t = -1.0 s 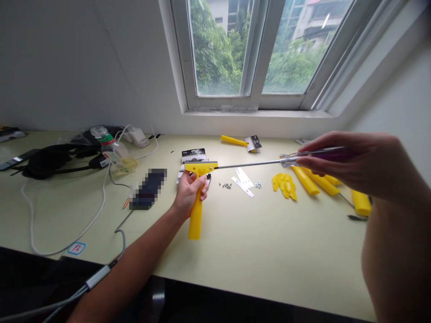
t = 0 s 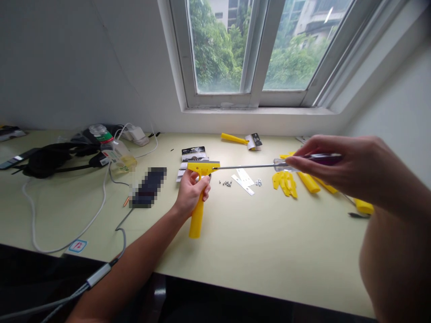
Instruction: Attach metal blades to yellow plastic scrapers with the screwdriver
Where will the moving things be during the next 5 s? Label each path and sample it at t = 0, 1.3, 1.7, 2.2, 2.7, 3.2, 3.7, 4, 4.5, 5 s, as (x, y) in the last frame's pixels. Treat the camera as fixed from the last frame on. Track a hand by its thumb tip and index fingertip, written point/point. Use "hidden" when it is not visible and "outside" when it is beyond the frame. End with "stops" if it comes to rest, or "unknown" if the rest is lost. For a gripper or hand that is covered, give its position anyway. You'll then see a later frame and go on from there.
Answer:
screwdriver with clear purple handle: (277, 165) (267, 159) (263, 160) (264, 159) (263, 157) (264, 158) (260, 159) (263, 155) (262, 155) (267, 161)
right hand: (291, 167)/(302, 164) (289, 153)/(293, 126) (289, 161)/(290, 128) (286, 158)/(291, 125) (280, 155)/(283, 133) (284, 151)/(289, 125) (281, 151)/(285, 128) (282, 152)/(285, 130) (282, 157)/(282, 140) (288, 145)/(289, 144)

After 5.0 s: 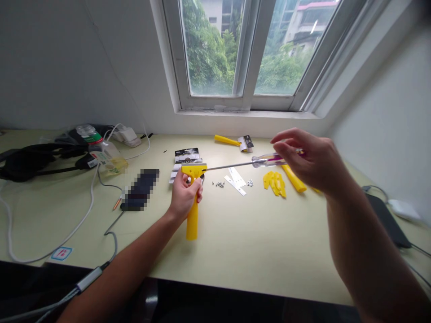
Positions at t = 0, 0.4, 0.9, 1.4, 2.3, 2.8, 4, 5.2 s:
yellow plastic scraper: (193, 199) (182, 189) (196, 196) (198, 200) (202, 203) (201, 205) (200, 209) (201, 190)
screwdriver with clear purple handle: (255, 162) (229, 182) (218, 210) stops
left hand: (204, 177)/(196, 171) (174, 165)/(175, 167) (200, 174)/(196, 166) (208, 181)/(205, 174) (215, 187)/(213, 177) (219, 192)/(218, 184) (220, 193)/(220, 186) (211, 186)/(215, 177)
right hand: (275, 147)/(276, 146) (248, 165)/(247, 168) (235, 200)/(234, 196) (251, 184)/(249, 183) (236, 179)/(236, 179) (221, 187)/(222, 182) (219, 188)/(214, 184) (227, 183)/(225, 187)

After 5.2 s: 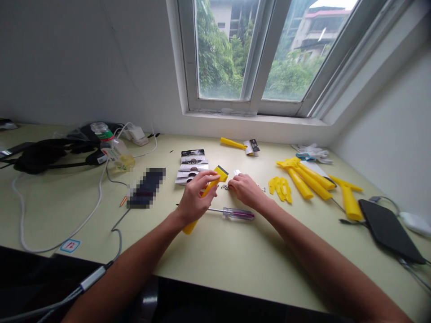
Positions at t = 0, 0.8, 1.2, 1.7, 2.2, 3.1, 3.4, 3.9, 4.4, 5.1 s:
yellow plastic scraper: (208, 191) (210, 211) (209, 210) (210, 210) (208, 208) (197, 199) stops
screwdriver with clear purple handle: (224, 212) (224, 212) (224, 212) (224, 212) (224, 212) (277, 182) (275, 164) (267, 164) (262, 162) (259, 161)
left hand: (218, 188)/(222, 179) (223, 192)/(224, 185) (222, 193)/(221, 187) (226, 196)/(220, 189) (224, 190)/(218, 184) (208, 176)/(200, 172) (212, 178)/(203, 174) (212, 179)/(204, 174) (210, 177)/(201, 174) (209, 177)/(200, 173)
right hand: (232, 186)/(230, 190) (229, 185)/(227, 185) (230, 185)/(228, 185) (229, 184)/(234, 182) (229, 184)/(231, 183) (294, 174)/(295, 170) (297, 153)/(299, 156) (286, 155)/(288, 158) (281, 152)/(288, 153) (281, 164)/(284, 141)

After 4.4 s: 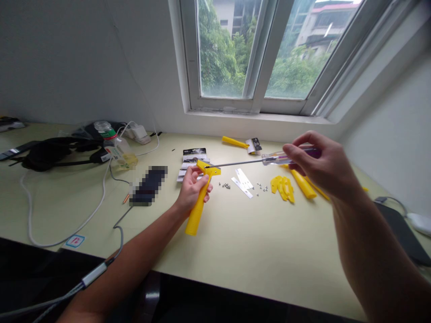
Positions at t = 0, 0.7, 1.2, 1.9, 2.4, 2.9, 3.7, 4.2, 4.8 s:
yellow plastic scraper: (200, 196) (200, 195) (200, 196) (202, 197) (202, 199) (202, 198) (203, 199) (204, 199) (181, 178)
screwdriver with clear purple handle: (265, 160) (261, 158) (262, 158) (264, 159) (265, 157) (265, 160) (266, 162) (267, 163) (262, 179)
left hand: (212, 175)/(202, 172) (211, 175)/(202, 171) (212, 175)/(202, 171) (214, 177)/(205, 174) (215, 178)/(206, 174) (216, 178)/(207, 174) (215, 177)/(206, 174) (215, 179)/(206, 174) (179, 159)/(178, 154)
right hand: (284, 150)/(291, 152) (284, 162)/(287, 139) (282, 161)/(290, 136) (287, 160)/(295, 130) (283, 161)/(297, 128) (288, 160)/(296, 131) (289, 158)/(293, 136) (290, 158)/(292, 137) (288, 187)/(278, 171)

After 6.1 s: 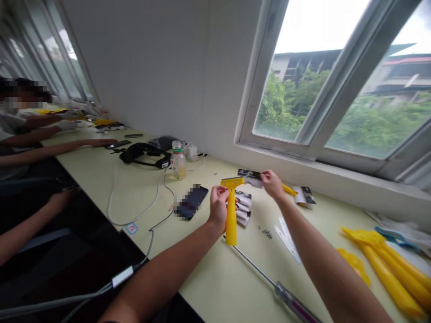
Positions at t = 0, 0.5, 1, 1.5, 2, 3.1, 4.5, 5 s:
yellow plastic scraper: (232, 209) (247, 177) (260, 180) (281, 186) (307, 234) (281, 187) (297, 193) (297, 193)
black and white cardboard sleeve: (251, 178) (289, 223) (279, 213) (284, 203) (301, 196) (304, 191) (312, 199) (312, 199)
left hand: (230, 190)/(224, 188) (243, 164)/(240, 165) (258, 169)/(248, 170) (282, 175)/(261, 173) (287, 172)/(265, 152) (259, 161)/(259, 161) (292, 183)/(291, 184) unknown
right hand: (262, 175)/(261, 175) (305, 201)/(299, 202) (282, 215)/(284, 200) (287, 206)/(293, 199) (310, 204)/(319, 198) (305, 188)/(306, 188) (303, 229)/(299, 227) (387, 266)/(393, 269)

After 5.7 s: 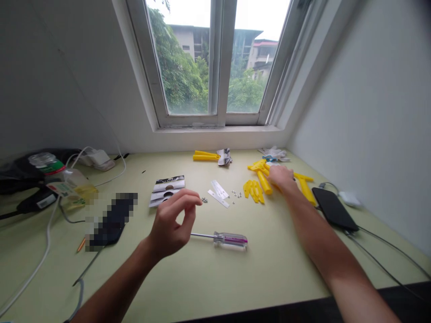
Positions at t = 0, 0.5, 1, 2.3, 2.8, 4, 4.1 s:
yellow plastic scraper: (276, 179) (192, 187) (186, 191) (206, 205) (210, 211) (190, 243) (188, 243)
metal scraper blade: (220, 189) (220, 189) (220, 189) (219, 173) (221, 181) (207, 206) (205, 205)
left hand: (198, 209)/(208, 209) (205, 194)/(210, 182) (196, 199)/(197, 189) (212, 222)/(210, 209) (215, 229)/(214, 215) (199, 204)/(202, 210) (200, 203)/(200, 211)
right hand: (269, 176)/(269, 175) (203, 188)/(196, 182) (219, 189)/(221, 184) (219, 176)/(221, 176) (221, 184)/(223, 184) (206, 209)/(208, 206) (205, 210)/(204, 201)

